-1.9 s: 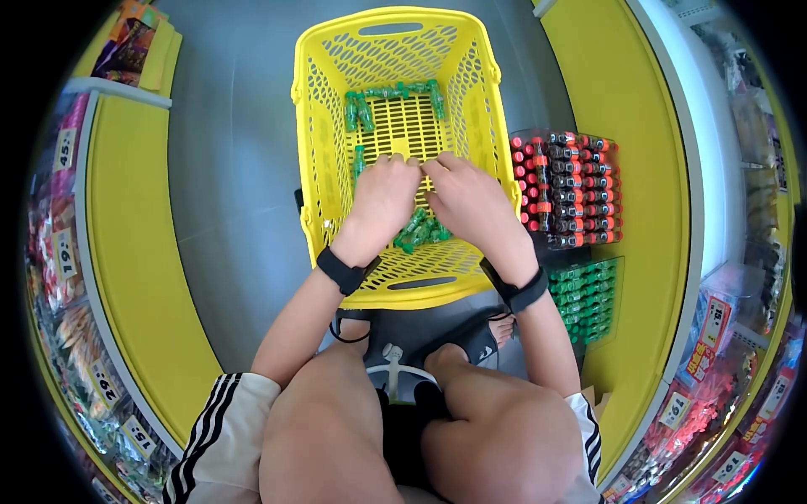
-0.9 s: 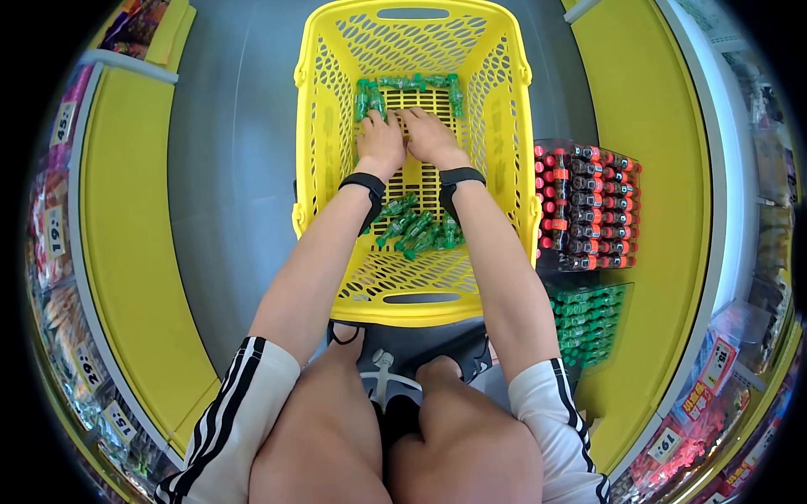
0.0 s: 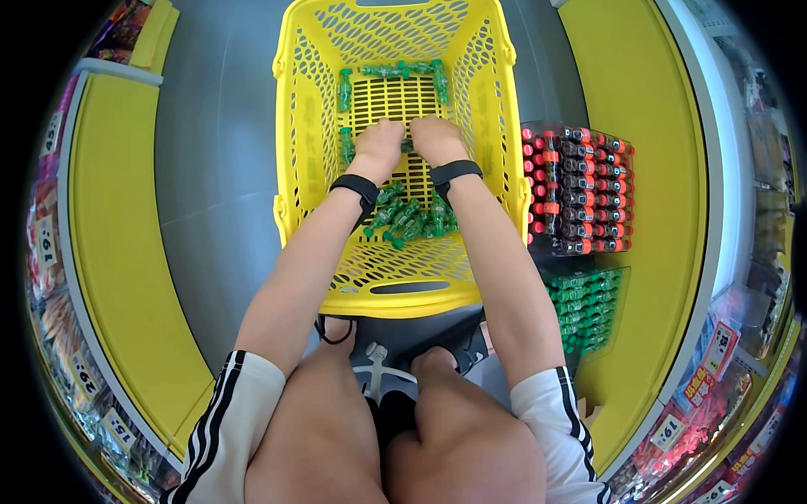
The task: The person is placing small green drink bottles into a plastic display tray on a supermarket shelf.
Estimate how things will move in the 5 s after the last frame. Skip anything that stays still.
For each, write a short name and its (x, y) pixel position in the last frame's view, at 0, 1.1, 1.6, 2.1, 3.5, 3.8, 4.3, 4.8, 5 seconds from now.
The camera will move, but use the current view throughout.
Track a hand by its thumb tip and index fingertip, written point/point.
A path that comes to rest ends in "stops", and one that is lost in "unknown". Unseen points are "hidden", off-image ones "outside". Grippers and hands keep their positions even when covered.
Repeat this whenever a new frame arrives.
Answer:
small green drink bottle: (405, 146) (545, 277) (589, 353) (590, 362) (587, 349) (588, 347) stops
left hand: (384, 142)/(392, 130) (487, 253)/(513, 238) (555, 347)/(563, 349) (546, 354)/(560, 356) (545, 342)/(565, 342) (554, 343)/(563, 341) (556, 343)/(562, 341) (543, 341)/(566, 340) (522, 340)/(566, 341)
right hand: (421, 135)/(420, 136) (538, 291)/(550, 270) (566, 358)/(573, 344) (577, 357)/(580, 349) (574, 337)/(582, 338) stops

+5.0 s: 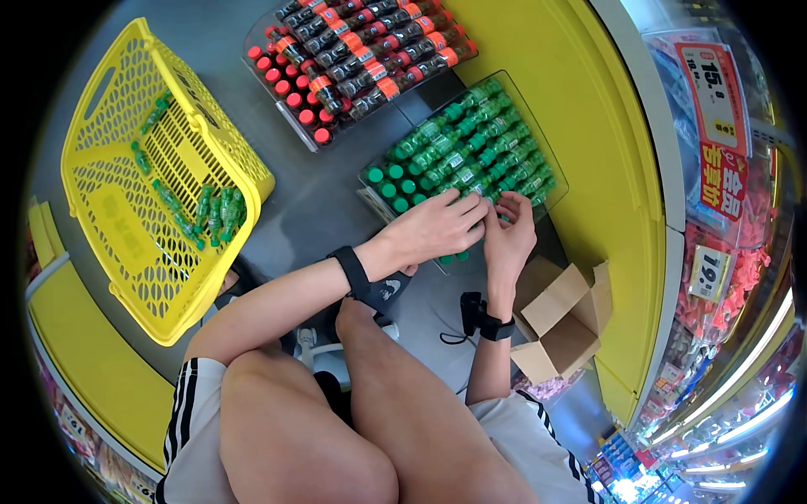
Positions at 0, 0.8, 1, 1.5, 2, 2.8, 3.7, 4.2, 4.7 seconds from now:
small green drink bottle: (150, 121) (150, 121) (150, 121) (150, 121) (150, 121) (150, 121) (160, 119) (176, 128) (181, 147)
left hand: (424, 242)/(475, 212) (411, 224)/(422, 201) (388, 235)/(387, 208) (213, 213)/(199, 205) (139, 185)/(136, 183) (172, 152)/(161, 134) (161, 149)/(158, 135) (172, 148)/(174, 144) (170, 180)/(174, 173)
right hand: (488, 199)/(504, 193) (459, 196)/(464, 188) (424, 210)/(422, 196) (251, 200)/(234, 188) (155, 194)/(156, 187) (175, 128)/(170, 120) (181, 130)/(178, 124) (190, 142)/(193, 138) (204, 169)/(205, 166)

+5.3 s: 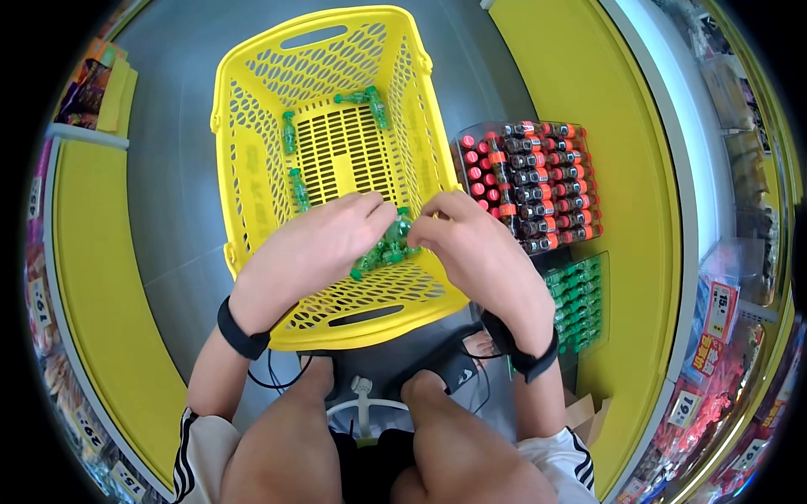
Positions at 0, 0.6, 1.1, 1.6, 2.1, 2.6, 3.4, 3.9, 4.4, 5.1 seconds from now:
small green drink bottle: (398, 229) (496, 301) (551, 344) (569, 359) (564, 348) stops
left hand: (364, 242)/(368, 231) (447, 321)/(470, 315) (515, 354)/(529, 352) (539, 363)/(544, 363) (538, 357)/(547, 354) (535, 354)/(546, 351) (544, 355)/(550, 351) (542, 355)/(549, 349) (544, 356)/(550, 352) (542, 355)/(559, 351)
right hand: (448, 249)/(426, 243) (511, 313)/(507, 288) (553, 344)/(557, 330) (567, 351)/(578, 345) (562, 341)/(573, 342) (562, 343)/(576, 343) (565, 341)/(578, 345) (565, 341)/(581, 334) (581, 326)/(601, 313) (580, 333)/(599, 313)

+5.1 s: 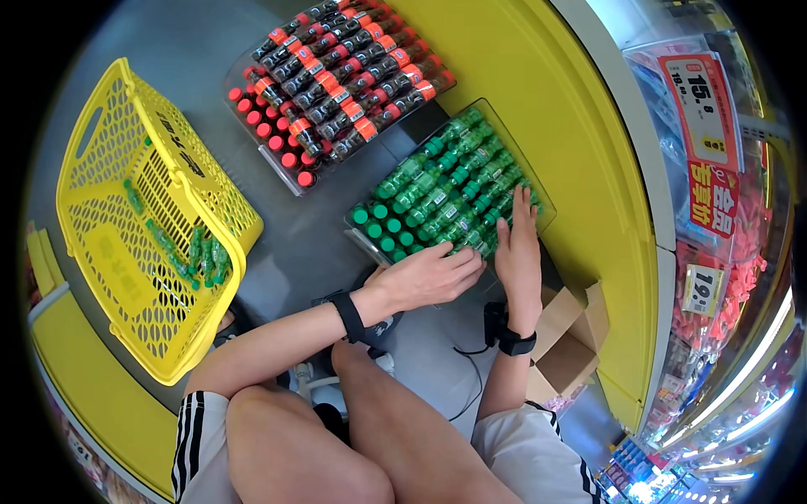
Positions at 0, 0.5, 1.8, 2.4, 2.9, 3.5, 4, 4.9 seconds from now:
small green drink bottle: (195, 246) (195, 246) (195, 246) (195, 246) (199, 245) (203, 243) (186, 221) (187, 231)
left hand: (454, 273)/(477, 259) (432, 279)/(432, 278) (149, 243)/(145, 230) (165, 242)/(165, 237) (183, 262)/(184, 261) (190, 271)/(192, 268) (182, 246)/(186, 229) (163, 265)/(165, 261)
right hand: (505, 222)/(521, 185) (493, 239)/(498, 219) (158, 260)/(159, 255) (160, 218)/(160, 202) (198, 221)/(181, 217) (204, 223)/(199, 219) (193, 222)/(200, 217) (209, 224)/(207, 212)

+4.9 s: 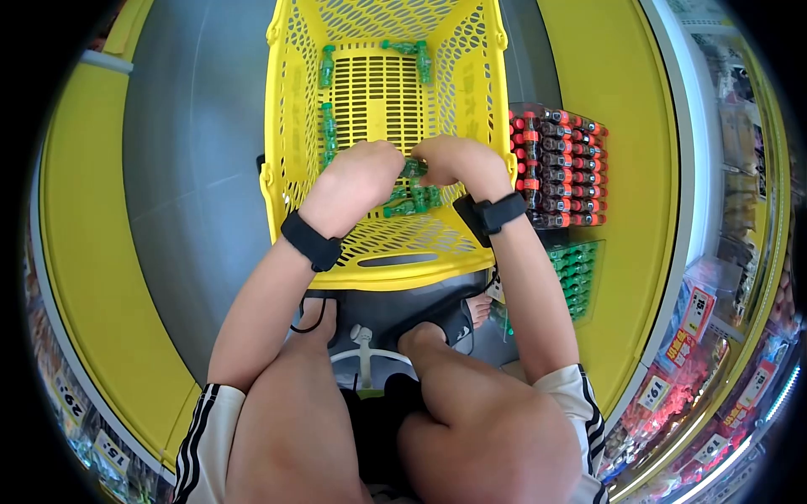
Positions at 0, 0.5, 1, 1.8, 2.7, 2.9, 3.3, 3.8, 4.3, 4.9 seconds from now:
small green drink bottle: (411, 168) (468, 214) (533, 252) (571, 316) (559, 329) (559, 330) (556, 330) (553, 330) (549, 329) (544, 323)
left hand: (377, 174)/(379, 172) (424, 207)/(425, 204) (487, 242)/(485, 232) (540, 312)/(564, 300) (532, 326)/(560, 324) (531, 324)/(560, 325) (532, 325)/(560, 326) (532, 325)/(558, 325) (524, 320)/(558, 323) (528, 326)/(563, 315)
right hand: (428, 179)/(423, 165) (462, 236)/(479, 225) (512, 269)/(525, 237) (549, 321)/(564, 306) (548, 330)/(560, 329) (548, 328)/(561, 327) (540, 336)/(560, 331) (534, 336)/(560, 327) (537, 335)/(561, 329) (541, 335)/(568, 327)

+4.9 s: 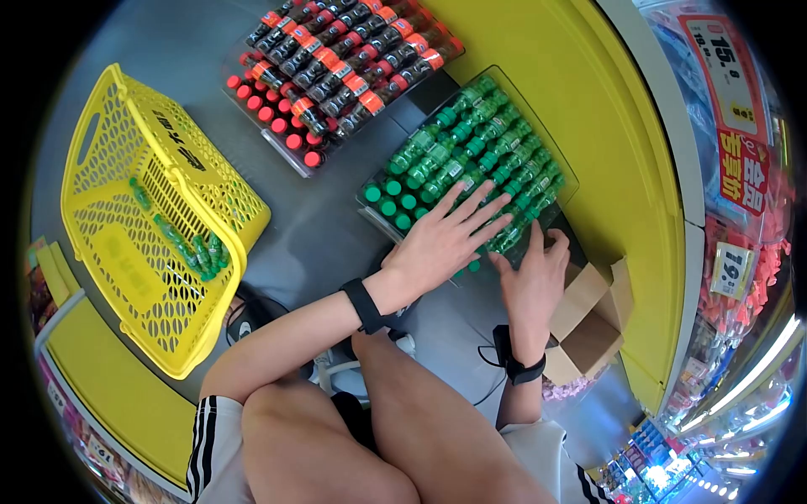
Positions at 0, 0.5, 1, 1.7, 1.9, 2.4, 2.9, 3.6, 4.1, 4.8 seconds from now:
small green drink bottle: (213, 225) (213, 225) (213, 225) (213, 225) (213, 225) (213, 225) (213, 225) (226, 223) (232, 224) (208, 242)
left hand: (471, 257)/(509, 214) (455, 255)/(510, 208) (453, 246)/(491, 212) (312, 276)/(298, 246) (221, 275)/(215, 257) (175, 265)/(177, 260) (199, 233)/(206, 225) (217, 262)/(246, 220) (238, 238)/(246, 233) (196, 264)/(204, 255)
right hand: (502, 256)/(537, 222) (489, 249)/(515, 208) (492, 248)/(516, 205) (340, 210)/(343, 199) (243, 237)/(239, 230) (176, 242)/(167, 245) (206, 228)/(215, 224) (215, 215)/(219, 211) (222, 214)/(228, 208) (189, 229)/(196, 223)

